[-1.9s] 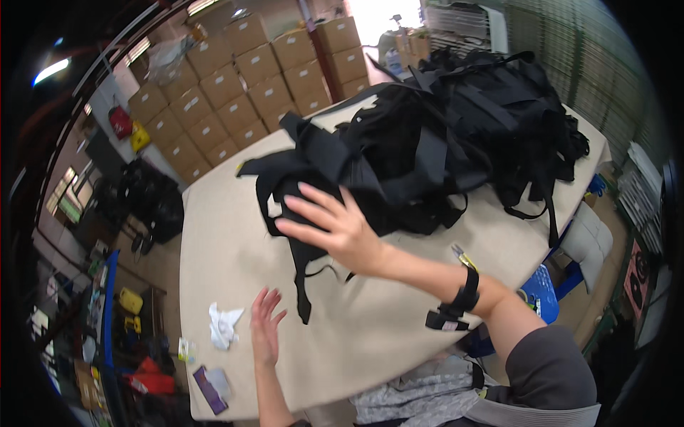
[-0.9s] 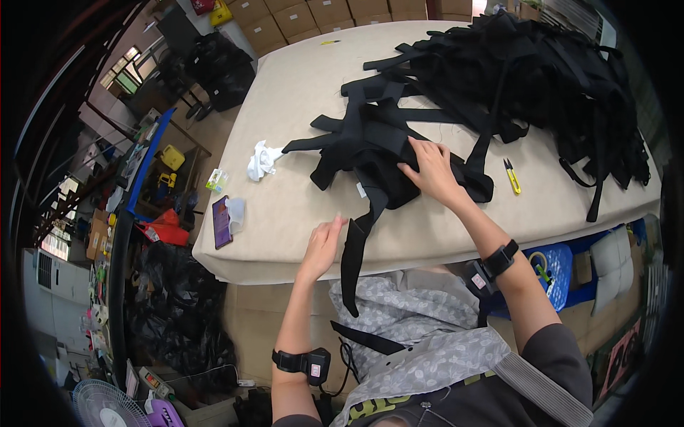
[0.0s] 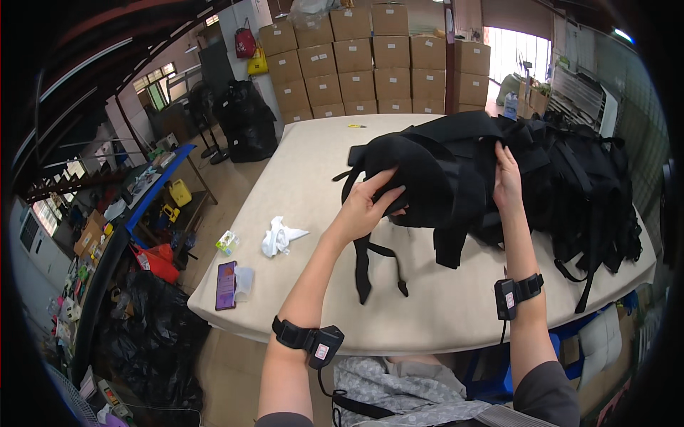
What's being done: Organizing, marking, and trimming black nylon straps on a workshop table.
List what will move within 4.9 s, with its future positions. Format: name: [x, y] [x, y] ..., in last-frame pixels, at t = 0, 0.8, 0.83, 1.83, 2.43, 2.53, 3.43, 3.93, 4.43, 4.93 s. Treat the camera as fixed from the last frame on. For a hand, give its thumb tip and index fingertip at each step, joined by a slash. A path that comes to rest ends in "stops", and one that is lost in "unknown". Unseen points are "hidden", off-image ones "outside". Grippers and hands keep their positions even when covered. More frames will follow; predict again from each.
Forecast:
black strap harness with white label: [427, 181] [376, 252] [377, 252] [374, 231] [386, 163] [385, 183] [389, 227] [372, 236] [414, 230] [408, 237]
left hand: [399, 192]/[400, 160] [373, 278]/[373, 277] [374, 278]/[374, 277] [340, 246]/[342, 242] [376, 165]/[378, 153] [376, 179]/[379, 155] [361, 246]/[369, 240] [395, 283]/[389, 254] [316, 275]/[326, 257] [396, 218]/[400, 226]
right hand: [497, 146]/[489, 141] [403, 241]/[399, 223] [404, 241]/[402, 224] [483, 164]/[490, 158] [401, 164]/[402, 138] [403, 198]/[402, 178] [428, 241]/[425, 223] [395, 242]/[389, 213] [456, 211]/[453, 197] [475, 202]/[464, 191]

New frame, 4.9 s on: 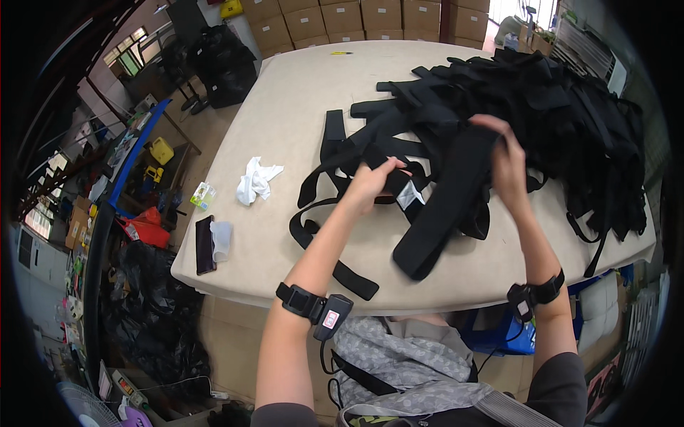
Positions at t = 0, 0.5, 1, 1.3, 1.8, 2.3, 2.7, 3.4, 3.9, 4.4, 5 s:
black strap harness with white label: [411, 181] [359, 173] [363, 178] [369, 199] [377, 176] [342, 153] [351, 157] [376, 217] [370, 221] [369, 213] [378, 220]
left hand: [396, 159]/[401, 168] [345, 131]/[362, 139] [394, 231]/[409, 241] [403, 249]/[411, 260] [395, 210]/[397, 225] [346, 153]/[346, 157] [341, 133]/[344, 134] [393, 223]/[402, 229] [389, 226]/[399, 231] [374, 213]/[389, 226] [372, 222]/[379, 243]
right hand: [496, 145]/[481, 130] [431, 259]/[426, 209] [419, 278]/[423, 225] [419, 291]/[416, 245] [411, 273]/[409, 261] [477, 337]/[477, 336] [522, 319]/[512, 329] [430, 235]/[428, 237] [406, 233]/[409, 222] [438, 277]/[450, 277] [530, 228]/[535, 223]

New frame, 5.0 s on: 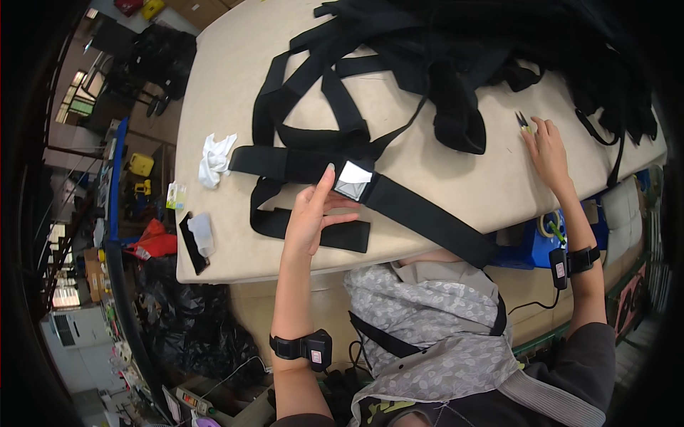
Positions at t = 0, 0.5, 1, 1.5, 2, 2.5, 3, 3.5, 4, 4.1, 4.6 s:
black strap harness with white label: [337, 162] [326, 164] [331, 164] [331, 163] [330, 164] [319, 165] [301, 159] [324, 154] [327, 155] stops
yellow thread snips: [527, 129] [467, 182] [385, 201] [385, 197] [389, 194] [398, 225] [435, 173] [439, 164] [422, 165] [421, 165] [411, 164]
left hand: [328, 168]/[348, 187] [355, 203]/[346, 196] [354, 197]/[347, 203] [353, 197]/[348, 204] [354, 199]/[351, 206] [287, 43]/[266, 42] [355, 159]/[347, 142] [371, 156]/[369, 149] [380, 165]/[368, 156] [390, 174]/[374, 165] [401, 182]/[397, 180]
right hand: [530, 129]/[535, 123] [477, 168]/[466, 169] [383, 209]/[389, 195] [381, 207]/[385, 196] [382, 208]/[384, 196] [385, 225]/[386, 180] [419, 179]/[411, 189] [434, 167]/[428, 145] [427, 173]/[414, 153] [426, 172]/[413, 153] [422, 169]/[409, 152]

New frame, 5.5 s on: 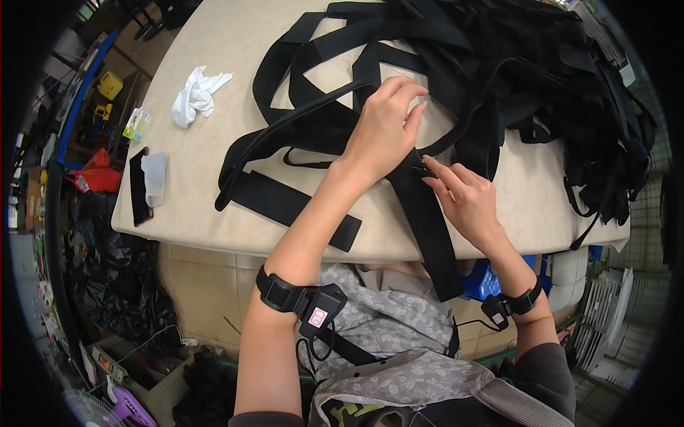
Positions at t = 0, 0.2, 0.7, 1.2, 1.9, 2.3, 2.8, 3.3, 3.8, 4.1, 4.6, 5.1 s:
black strap harness with white label: [344, 133] [344, 133] [344, 133] [341, 155] [342, 154] [380, 166] [385, 198] [406, 202] [361, 189] [329, 185] [318, 192] [312, 197]
yellow thread snips: [432, 175] [429, 174] [447, 172] [408, 227] [386, 139] [458, 68] [567, 47] [585, 59] [499, 73] [381, 138] [369, 165] [344, 188]
left hand: [420, 106]/[422, 93] [419, 107]/[422, 97] [417, 108]/[414, 106] [280, 90]/[287, 88] [331, 162]/[345, 129] [365, 176]/[389, 168] [314, 230]/[340, 225] [323, 225]/[343, 219] [316, 155]/[338, 146] [288, 166]/[312, 151] [278, 173]/[293, 156] [252, 142]/[249, 136]
right hand: [431, 181]/[429, 159] [429, 179]/[425, 157] [429, 173]/[434, 151] [418, 220]/[391, 195] [356, 156]/[341, 101] [439, 51]/[424, 59] [559, 18]/[558, 29] [585, 30]/[581, 42] [475, 56]/[451, 46] [342, 162]/[336, 158] [335, 185]/[333, 177] [324, 202]/[319, 186]

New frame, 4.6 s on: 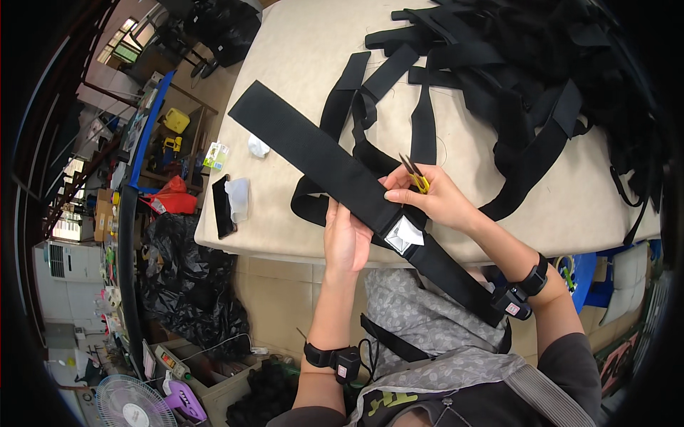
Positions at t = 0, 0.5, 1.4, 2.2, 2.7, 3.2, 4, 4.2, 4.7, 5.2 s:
black strap harness with white label: [374, 201] [367, 205] [373, 226] [412, 194] [441, 185] [431, 210] [404, 199] [401, 192] [395, 205] [393, 203]
yellow thread snips: [417, 177] [399, 199] [307, 197] [516, 191] [553, 171] [563, 106] hidden [457, 63] [310, 95] [389, 154]
left hand: [344, 189]/[356, 175] [320, 166]/[318, 161] [245, 254]/[251, 226] [401, 195]/[405, 206] [474, 160]/[483, 159] [487, 228]/[483, 240] [391, 163]/[395, 148] [338, 139]/[366, 130] [370, 161]/[380, 153] [320, 158]/[344, 146]
right hand: [389, 195]/[389, 189] [383, 211]/[379, 198] [313, 223]/[313, 189] [485, 212]/[481, 169] [508, 193]/[512, 126] [545, 91]/[541, 115] unknown

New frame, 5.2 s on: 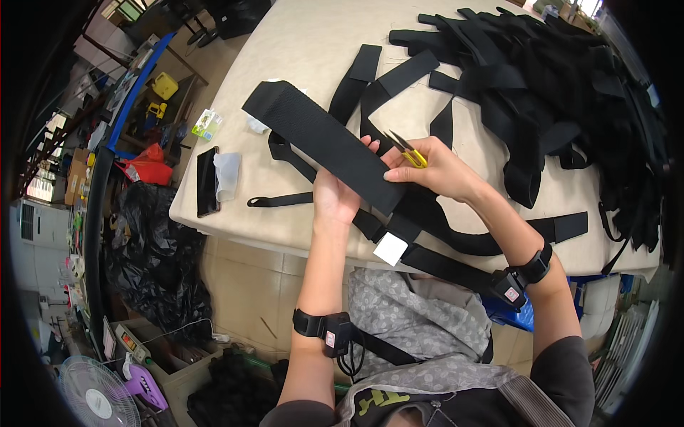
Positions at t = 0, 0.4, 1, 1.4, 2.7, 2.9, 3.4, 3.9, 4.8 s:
black strap harness with white label: [401, 203] [401, 203] [399, 206] [374, 213] [422, 236] [437, 244] [422, 220] [404, 222] [402, 218]
yellow thread snips: [408, 152] [410, 156] [398, 175] [506, 222] [617, 290] [623, 292] [622, 256] [437, 244] [541, 264]
left hand: [330, 143]/[357, 135] [326, 146]/[353, 135] [288, 106]/[301, 104] [263, 98]/[240, 97] [523, 276]/[521, 274] [527, 271]/[523, 267] [502, 290]/[512, 274] [390, 262]/[392, 255] [400, 137]/[358, 120]
right hand: [388, 175]/[386, 167] [392, 175]/[387, 165] [382, 187]/[388, 173] [496, 220]/[506, 205] [627, 276]/[621, 278] [634, 282]/[627, 280] [616, 251]/[611, 230] [419, 253]/[441, 222] [539, 259]/[545, 246]

